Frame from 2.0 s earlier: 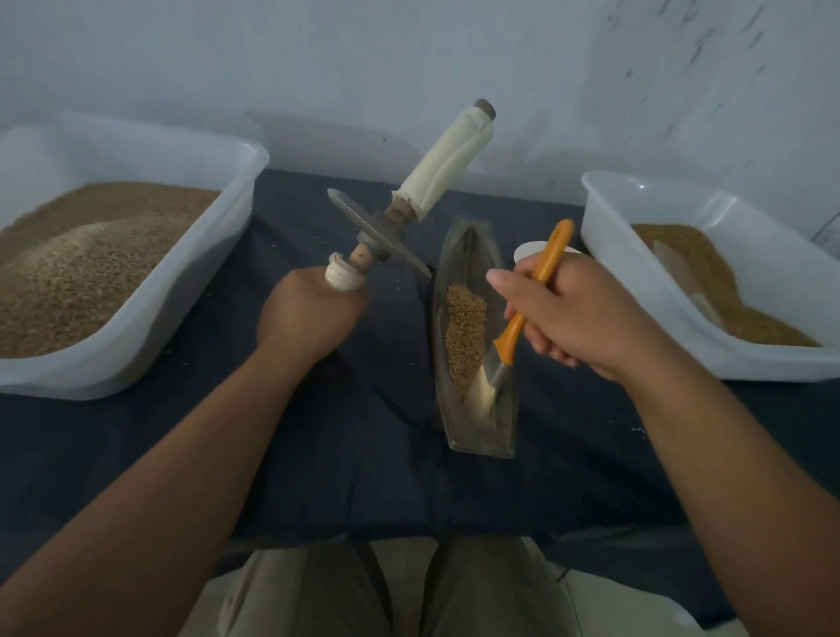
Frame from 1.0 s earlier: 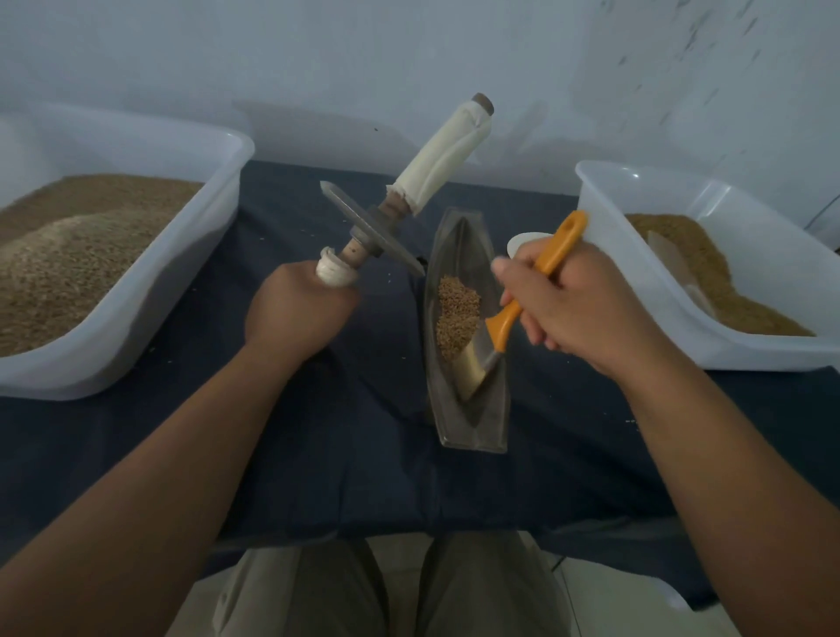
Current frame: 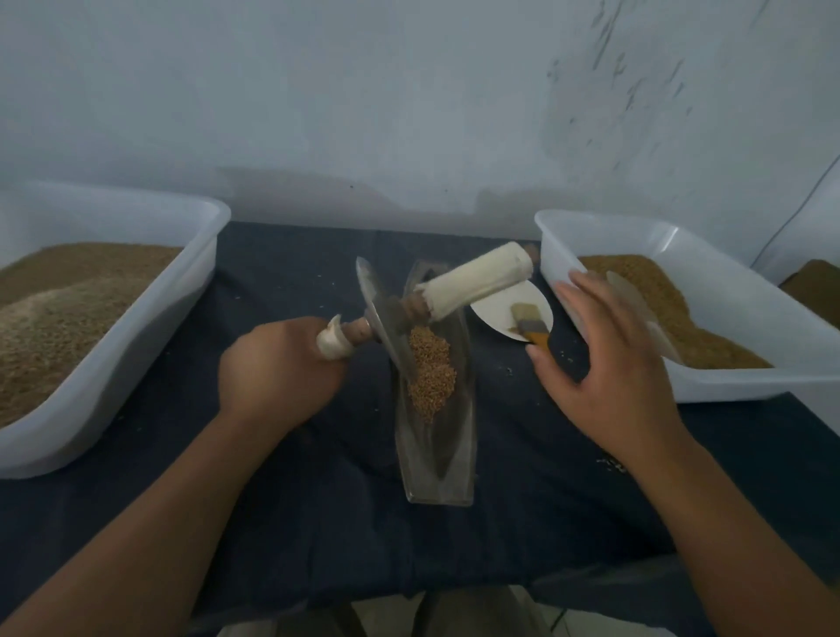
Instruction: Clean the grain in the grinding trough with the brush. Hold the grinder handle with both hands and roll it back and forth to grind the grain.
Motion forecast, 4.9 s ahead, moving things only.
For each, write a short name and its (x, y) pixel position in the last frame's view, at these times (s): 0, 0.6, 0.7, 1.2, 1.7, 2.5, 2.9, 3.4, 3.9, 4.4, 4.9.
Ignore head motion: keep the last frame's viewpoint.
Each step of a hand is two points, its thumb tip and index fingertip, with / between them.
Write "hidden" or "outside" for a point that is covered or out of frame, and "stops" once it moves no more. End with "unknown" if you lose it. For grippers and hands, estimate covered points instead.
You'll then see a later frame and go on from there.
metal grinding wheel with wrapped wooden handles: (390, 317) (442, 353) (441, 338) (437, 344) (433, 305) (441, 356) (430, 298) (440, 309) (442, 341) (438, 354) (443, 352)
left hand: (335, 339)/(313, 365) (372, 345)/(356, 351) (373, 334)/(360, 339) (372, 337)/(352, 342) (383, 304)/(363, 314) (364, 353)/(343, 358) (382, 298)/(361, 311) (378, 306)/(362, 309) (364, 341)/(353, 335) (367, 360)/(342, 357) (369, 350)/(349, 350)
right hand: (536, 338)/(564, 272) (486, 367)/(505, 366) (484, 348)/(502, 352) (494, 362)/(514, 365) (499, 315)/(508, 323) (507, 380)/(522, 383) (493, 311)/(500, 313) (495, 324)/(505, 334) (494, 354)/(517, 364) (508, 386)/(514, 388) (500, 388)/(512, 390)

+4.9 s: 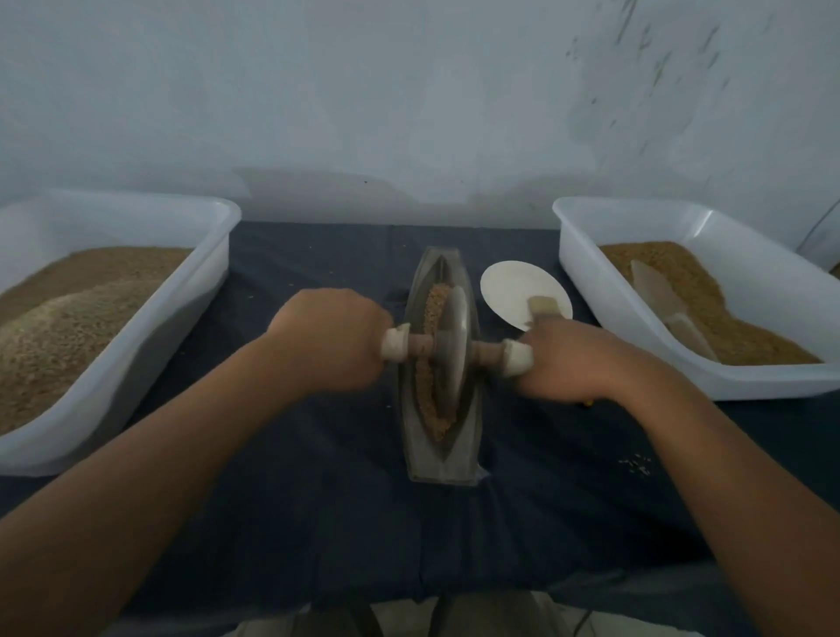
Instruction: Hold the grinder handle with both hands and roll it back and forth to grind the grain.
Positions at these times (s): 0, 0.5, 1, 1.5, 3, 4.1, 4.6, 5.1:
metal grinding wheel with wrapped wooden handles: (453, 349) (439, 303) (439, 295) (443, 325) (440, 298) (449, 318) (433, 359) (440, 339)
left hand: (376, 348)/(357, 348) (385, 309)/(365, 318) (384, 295)/(367, 304) (375, 330)/(356, 333) (383, 304)/(362, 311) (388, 308)/(365, 314) (367, 374)/(342, 377) (371, 349)/(350, 352)
right hand: (513, 386)/(527, 388) (502, 308)/(515, 318) (507, 308)/(520, 313) (506, 340)/(521, 346) (511, 308)/(521, 312) (503, 332)/(528, 347) (517, 375)/(541, 380) (516, 361)/(530, 364)

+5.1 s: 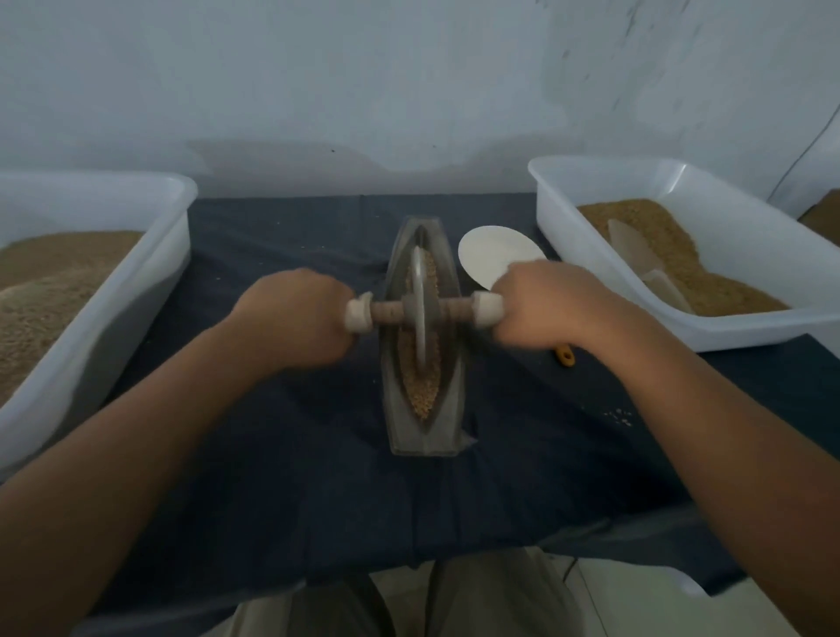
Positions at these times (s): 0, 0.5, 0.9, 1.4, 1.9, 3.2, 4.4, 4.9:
metal grinding wheel with wrapped wooden handles: (420, 310) (420, 267) (425, 302) (422, 339) (427, 292) (430, 311) (434, 295) (422, 265)
left hand: (349, 326)/(328, 329) (362, 280)/(341, 289) (356, 307)/(332, 312) (332, 357)/(311, 356) (356, 318)/(338, 320) (353, 327)/(333, 328) (361, 309)/(347, 309) (365, 278)/(344, 285)
right hand: (498, 328)/(512, 330) (491, 273)/(500, 279) (492, 317)/(509, 322) (502, 364)/(503, 358) (485, 293)/(502, 303) (502, 333)/(514, 335) (498, 314)/(512, 316) (495, 271)/(502, 274)

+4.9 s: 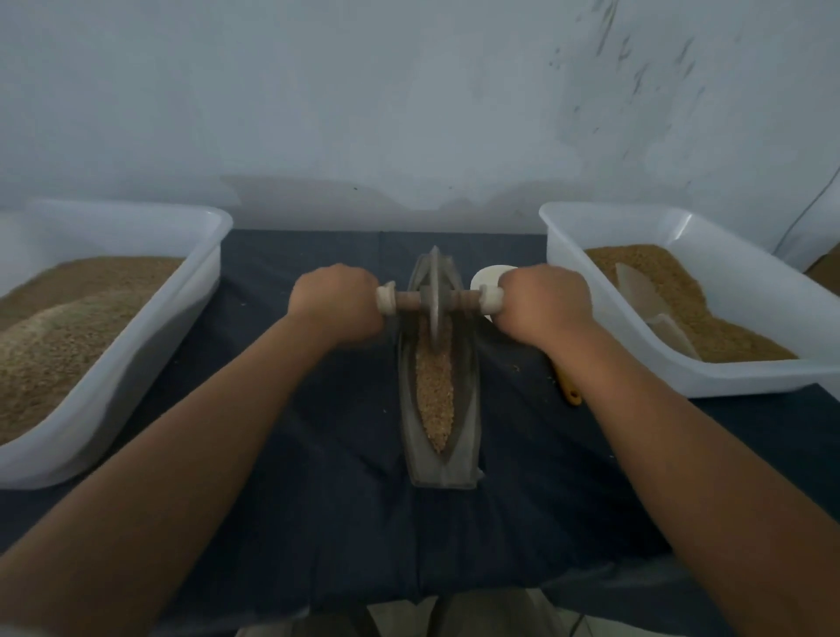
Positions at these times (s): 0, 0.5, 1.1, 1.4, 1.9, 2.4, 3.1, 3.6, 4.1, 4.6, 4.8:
metal grinding wheel with wrapped wooden handles: (436, 299) (443, 316) (433, 322) (445, 335) (439, 307) (432, 313) (432, 301) (435, 326) (440, 361) (439, 363) (441, 331)
left hand: (381, 309)/(361, 315) (382, 310)/(356, 319) (374, 327)/(349, 333) (374, 341)/(352, 344) (384, 309)/(358, 313) (377, 317)/(352, 328) (376, 314)/(355, 317) (371, 333)/(346, 341) (358, 372)/(339, 372) (357, 377)/(334, 376) (373, 335)/(349, 337)
right hand: (505, 308)/(511, 312) (496, 327)/(513, 335) (501, 328)/(516, 338) (503, 359)/(518, 363) (494, 319)/(510, 330) (495, 324)/(512, 332) (500, 309)/(510, 314) (499, 330)/(517, 338) (509, 380)/(532, 382) (507, 375)/(535, 381) (501, 344)/(518, 352)

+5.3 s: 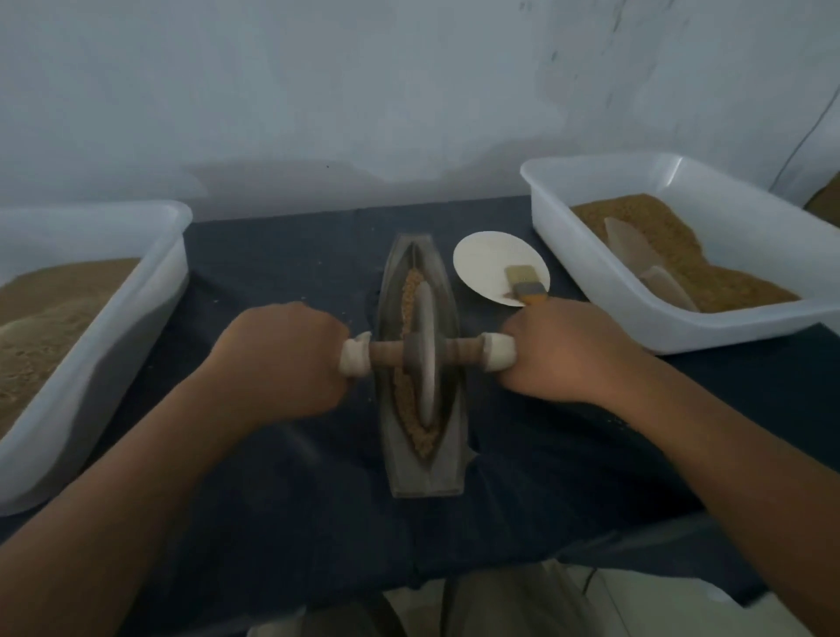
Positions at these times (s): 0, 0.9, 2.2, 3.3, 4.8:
metal grinding wheel with wrapped wooden handles: (424, 352) (412, 276) (421, 281) (419, 290) (414, 295)
left hand: (340, 367)/(310, 369) (359, 284)/(335, 299) (360, 285)/(335, 295) (352, 297)/(333, 303) (349, 313)/(328, 321)
right hand: (499, 368)/(526, 370) (477, 277)/(492, 282) (485, 289)/(496, 300) (477, 289)/(496, 303) (500, 295)/(511, 297)

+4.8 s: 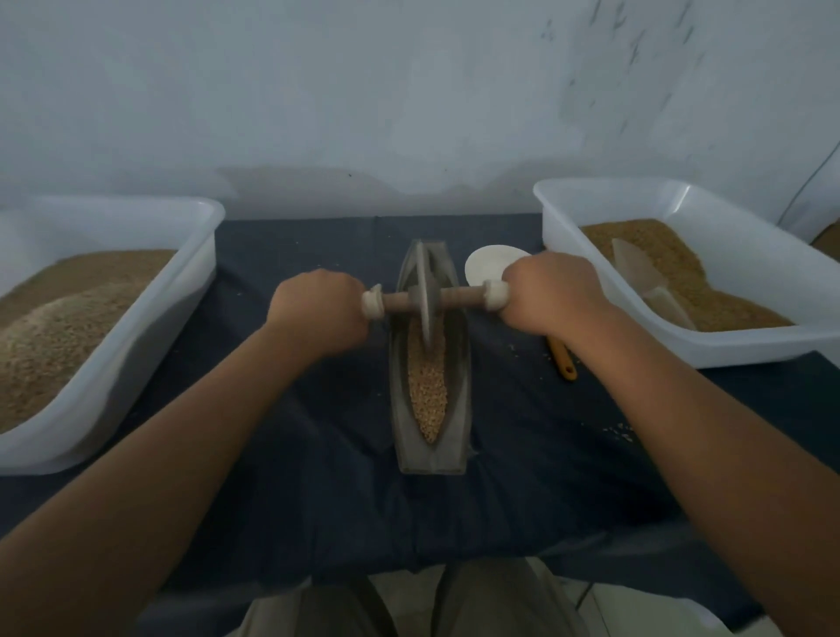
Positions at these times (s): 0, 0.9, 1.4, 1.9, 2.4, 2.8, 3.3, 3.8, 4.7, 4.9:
metal grinding wheel with wrapped wooden handles: (427, 299) (428, 351) (436, 341) (425, 310) (422, 287) (428, 317) (428, 347) (432, 352) (433, 291) (435, 335)
left hand: (364, 313)/(345, 318) (351, 366)/(327, 367) (351, 355)/(339, 349) (365, 330)/(344, 332) (374, 301)/(353, 307) (367, 324)/(344, 330) (358, 355)/(329, 361) (352, 367)/(328, 362) (372, 295)/(355, 300) (365, 337)/(342, 337)
right hand: (508, 305)/(519, 307) (512, 373)/(530, 372) (511, 373)/(521, 374) (499, 314)/(509, 321) (486, 289)/(498, 294) (494, 331)/(510, 334) (501, 364)/(515, 362) (501, 365)/(523, 370) (492, 299)/(502, 311) (498, 350)/(513, 356)

